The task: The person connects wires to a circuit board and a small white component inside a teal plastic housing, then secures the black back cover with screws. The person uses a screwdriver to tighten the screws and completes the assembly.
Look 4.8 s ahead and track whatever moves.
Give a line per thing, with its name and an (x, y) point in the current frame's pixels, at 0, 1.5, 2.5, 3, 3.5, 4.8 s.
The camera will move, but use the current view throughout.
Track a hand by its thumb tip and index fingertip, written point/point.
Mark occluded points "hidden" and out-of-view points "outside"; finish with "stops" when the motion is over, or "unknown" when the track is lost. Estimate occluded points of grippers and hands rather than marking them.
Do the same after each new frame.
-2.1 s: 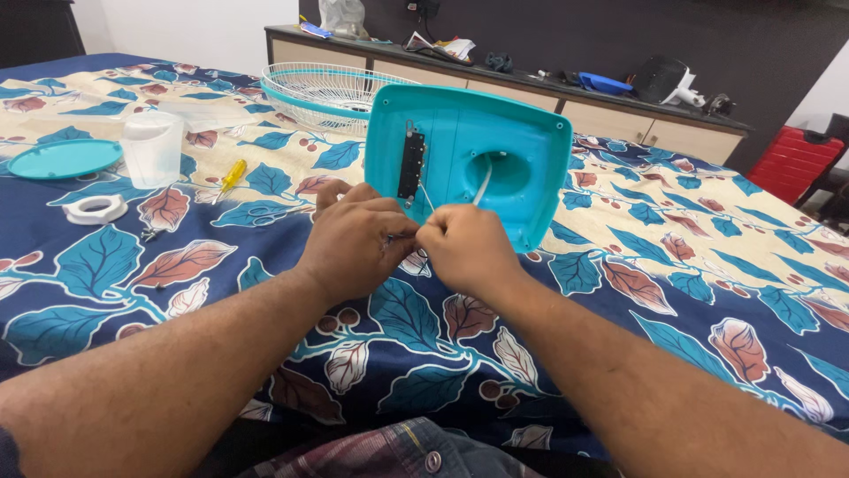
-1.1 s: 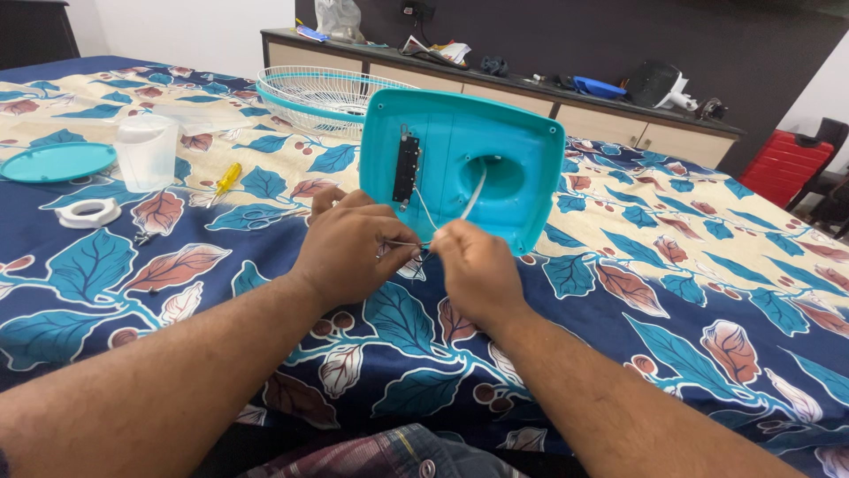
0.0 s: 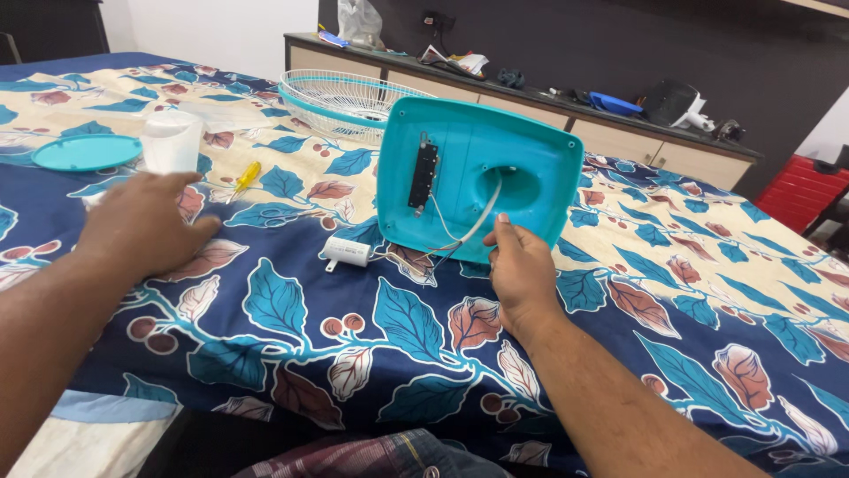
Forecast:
white cylindrical capacitor: (346, 251) (346, 251) hidden hidden (369, 221) (469, 183)
white-sleeved wire bundle: (460, 242) (460, 242) (477, 227) (479, 225) (477, 231) (477, 231)
left hand: (213, 216)/(198, 176) (159, 235)/(156, 222) (436, 242)/(417, 249) (412, 258)/(398, 238) (383, 234)/(376, 213) (470, 197)/(462, 162)
right hand: (502, 218)/(487, 244) (489, 217)/(476, 244) (432, 266)/(440, 234) (458, 247)/(460, 248) (515, 233)/(499, 241) (541, 224)/(525, 227)

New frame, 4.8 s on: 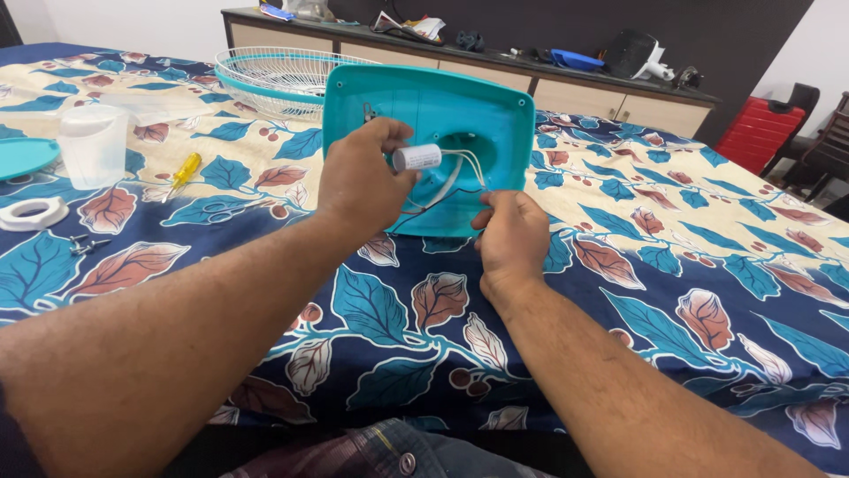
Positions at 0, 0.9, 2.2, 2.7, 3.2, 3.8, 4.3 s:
white cylindrical capacitor: (418, 158) (451, 180) (439, 163) (436, 158) (433, 157) (434, 155) (445, 158)
left hand: (419, 173)/(408, 137) (428, 199)/(434, 193) (429, 175)/(420, 150) (433, 169)/(425, 146) (441, 173)/(427, 150) (441, 167)/(425, 141) (429, 163)/(427, 142)
right hand: (496, 195)/(480, 199) (468, 183)/(469, 184) (462, 192)/(453, 186) (454, 149)/(456, 145) (438, 142)/(440, 139) (435, 139)/(442, 145) (430, 154)/(447, 138)

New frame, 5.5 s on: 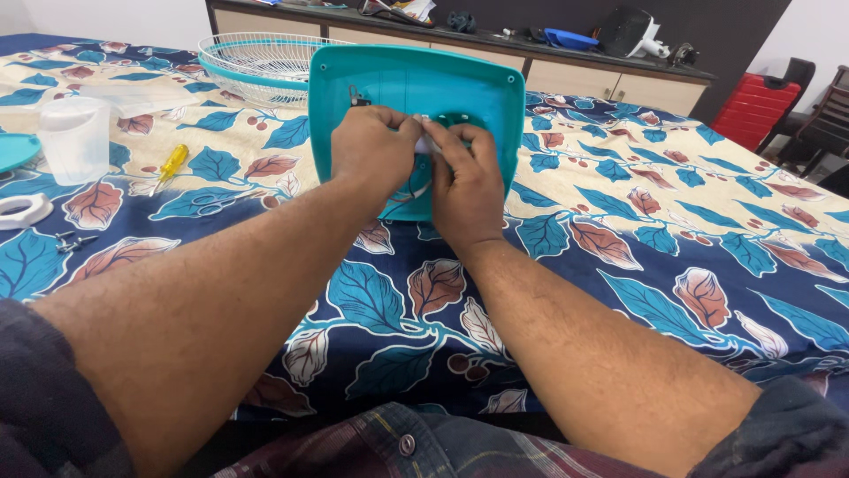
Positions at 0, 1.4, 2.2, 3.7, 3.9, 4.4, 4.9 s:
yellow-handled screwdriver: (171, 166) (181, 160) hidden (399, 145) (405, 142) (414, 135) (417, 132)
left hand: (418, 118)/(414, 129) (125, 143)/(117, 134) (251, 144)/(257, 156) (410, 149)/(406, 142) (407, 150)/(408, 154) (412, 138)/(414, 157) (426, 145)/(425, 167)
right hand: (435, 152)/(425, 123) (431, 158)/(426, 124) (430, 159)/(427, 123) (432, 159)/(429, 126) (433, 159)/(429, 125) (433, 159)/(437, 124) (431, 147)/(424, 176)

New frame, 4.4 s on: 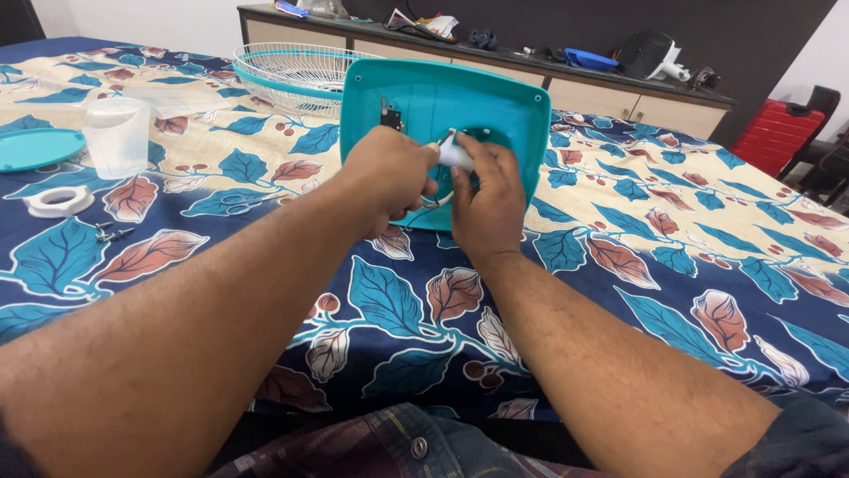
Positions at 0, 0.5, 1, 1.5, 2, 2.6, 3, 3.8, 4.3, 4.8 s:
yellow-handled screwdriver: (439, 146) (442, 144) (430, 159) (419, 174) (422, 163) (414, 153) (414, 147) (413, 157) (422, 163) (426, 167)
left hand: (436, 149)/(437, 167) (449, 156)/(447, 177) (449, 151)/(446, 171) (421, 163)/(428, 170) (424, 175)/(400, 122) (423, 153)/(408, 146) (430, 159)/(405, 133) (431, 156)/(404, 128) (438, 161)/(428, 158) (450, 166)/(417, 159)
right hand: (455, 170)/(460, 136) (453, 158)/(445, 185) (440, 133)/(445, 159) (448, 141)/(431, 148) (430, 138)/(422, 156) (447, 134)/(421, 143) (437, 114)/(418, 136) (441, 132)/(421, 146) (443, 126)/(425, 152) (445, 143)/(431, 145)

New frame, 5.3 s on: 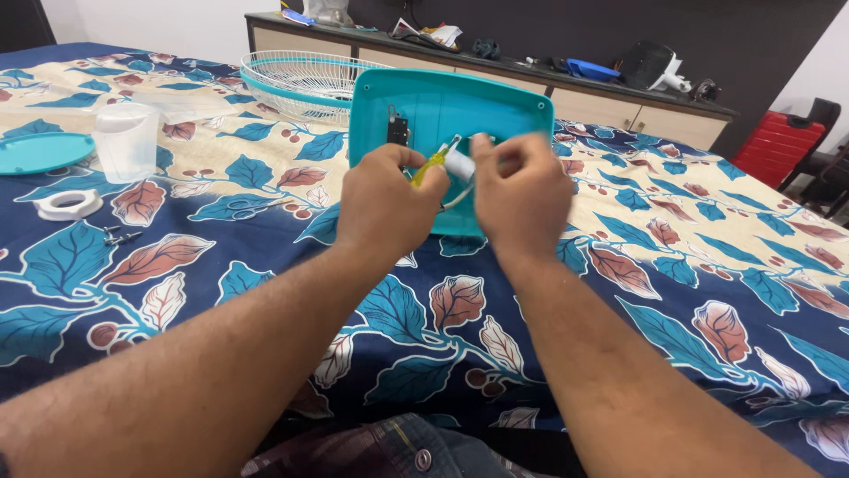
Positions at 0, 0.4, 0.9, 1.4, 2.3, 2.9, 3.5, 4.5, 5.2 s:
yellow-handled screwdriver: (430, 165) (436, 167) (450, 162) (451, 159) (334, 136) (323, 159) (308, 143) (224, 210) (224, 210)
white-sleeved wire bundle: (447, 206) (447, 206) (447, 206) (447, 206) (447, 206) (447, 206) (447, 206) (428, 207) (416, 208)
left hand: (440, 166)/(420, 165) (431, 154)/(450, 186) (444, 179)/(429, 193) (441, 159)/(437, 187) (350, 140)/(339, 155) (342, 157)/(335, 186) (317, 151)/(323, 170) (376, 176)/(362, 171) (402, 205)/(406, 217)
right hand: (478, 146)/(501, 158) (522, 174)/(543, 157) (522, 178)/(536, 161) (521, 180)/(532, 163) (503, 177)/(573, 149) (484, 173)/(547, 130) (490, 173)/(535, 137) (430, 218)/(431, 210) (423, 209)/(428, 203)

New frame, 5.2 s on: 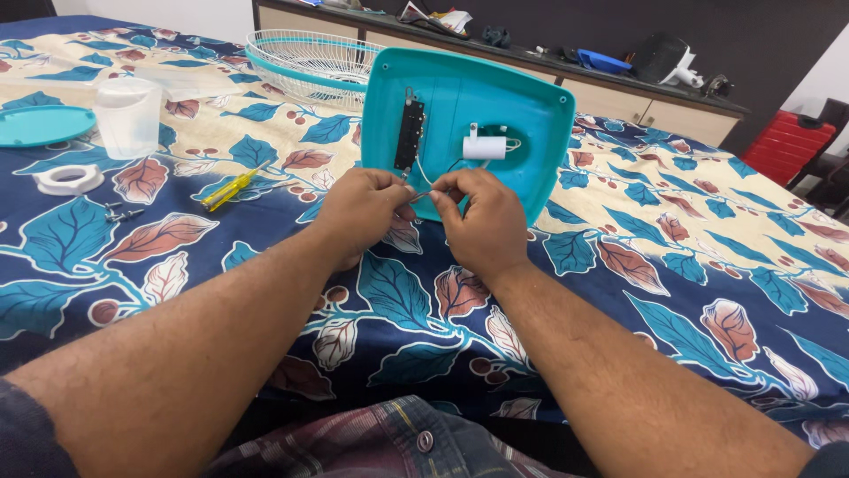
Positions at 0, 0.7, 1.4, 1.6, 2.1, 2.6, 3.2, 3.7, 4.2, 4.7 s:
white-sleeved wire bundle: (427, 193) (450, 192) (433, 191) (434, 192) (444, 192) (426, 192) (438, 193) (431, 186) (422, 187) (443, 193)
left hand: (412, 191)/(415, 203) (428, 198)/(416, 174) (409, 186)/(404, 188) (412, 189)/(405, 187) (405, 183)/(394, 180) (396, 175)/(385, 156) (401, 175)/(397, 173) (380, 162)/(378, 197) (401, 178)/(391, 188) (374, 154)/(373, 195)
right hand: (433, 195)/(438, 189) (438, 190)/(446, 192) (417, 202)/(422, 185) (422, 195)/(425, 186) (440, 154)/(446, 145) (427, 153)/(432, 150) (411, 184)/(414, 170) (411, 193)/(413, 190) (410, 191)/(413, 190) (419, 185)/(424, 170)

